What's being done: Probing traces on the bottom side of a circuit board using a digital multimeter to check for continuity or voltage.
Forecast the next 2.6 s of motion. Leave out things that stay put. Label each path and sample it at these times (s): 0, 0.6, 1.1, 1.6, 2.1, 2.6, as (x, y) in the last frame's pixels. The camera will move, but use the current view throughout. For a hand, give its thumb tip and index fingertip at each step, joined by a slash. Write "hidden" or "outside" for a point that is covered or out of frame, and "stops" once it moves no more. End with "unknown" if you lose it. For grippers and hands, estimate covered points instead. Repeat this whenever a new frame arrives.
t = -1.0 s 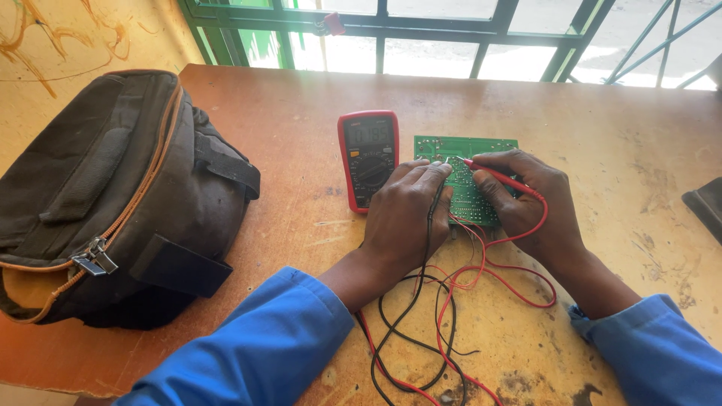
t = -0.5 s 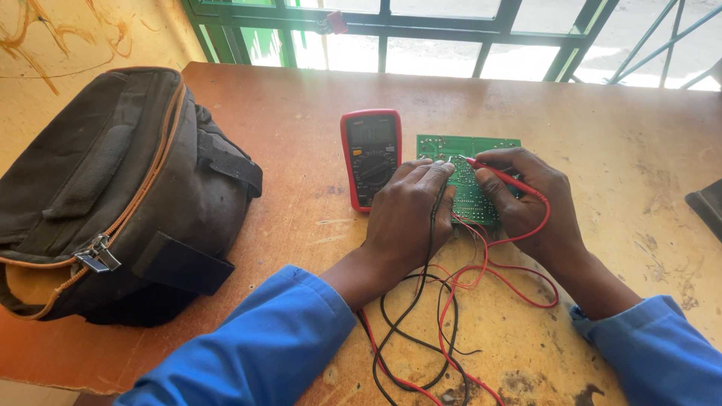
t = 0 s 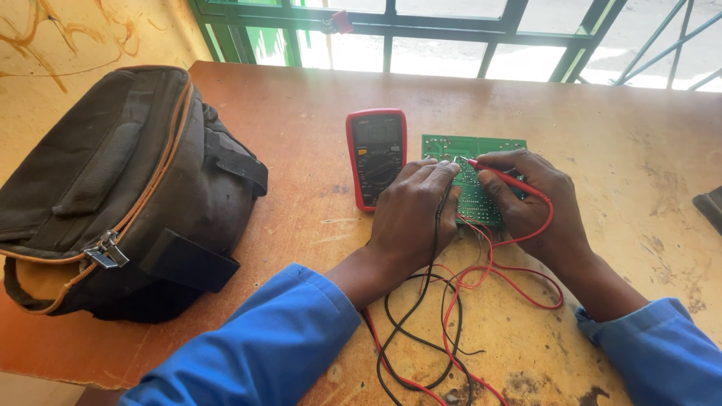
red multimeter probe: (500, 175) (500, 174) (500, 174) (502, 173) (526, 167) (515, 188)
left hand: (457, 184)/(459, 165) (457, 183)/(460, 165) (458, 184)/(460, 166) (457, 183)/(459, 165) (461, 190)/(463, 175) (457, 193)/(464, 179)
right hand: (477, 169)/(478, 154) (477, 170)/(478, 155) (479, 170)/(478, 156) (483, 165)/(480, 153) (517, 158)/(496, 152) (488, 185)/(487, 172)

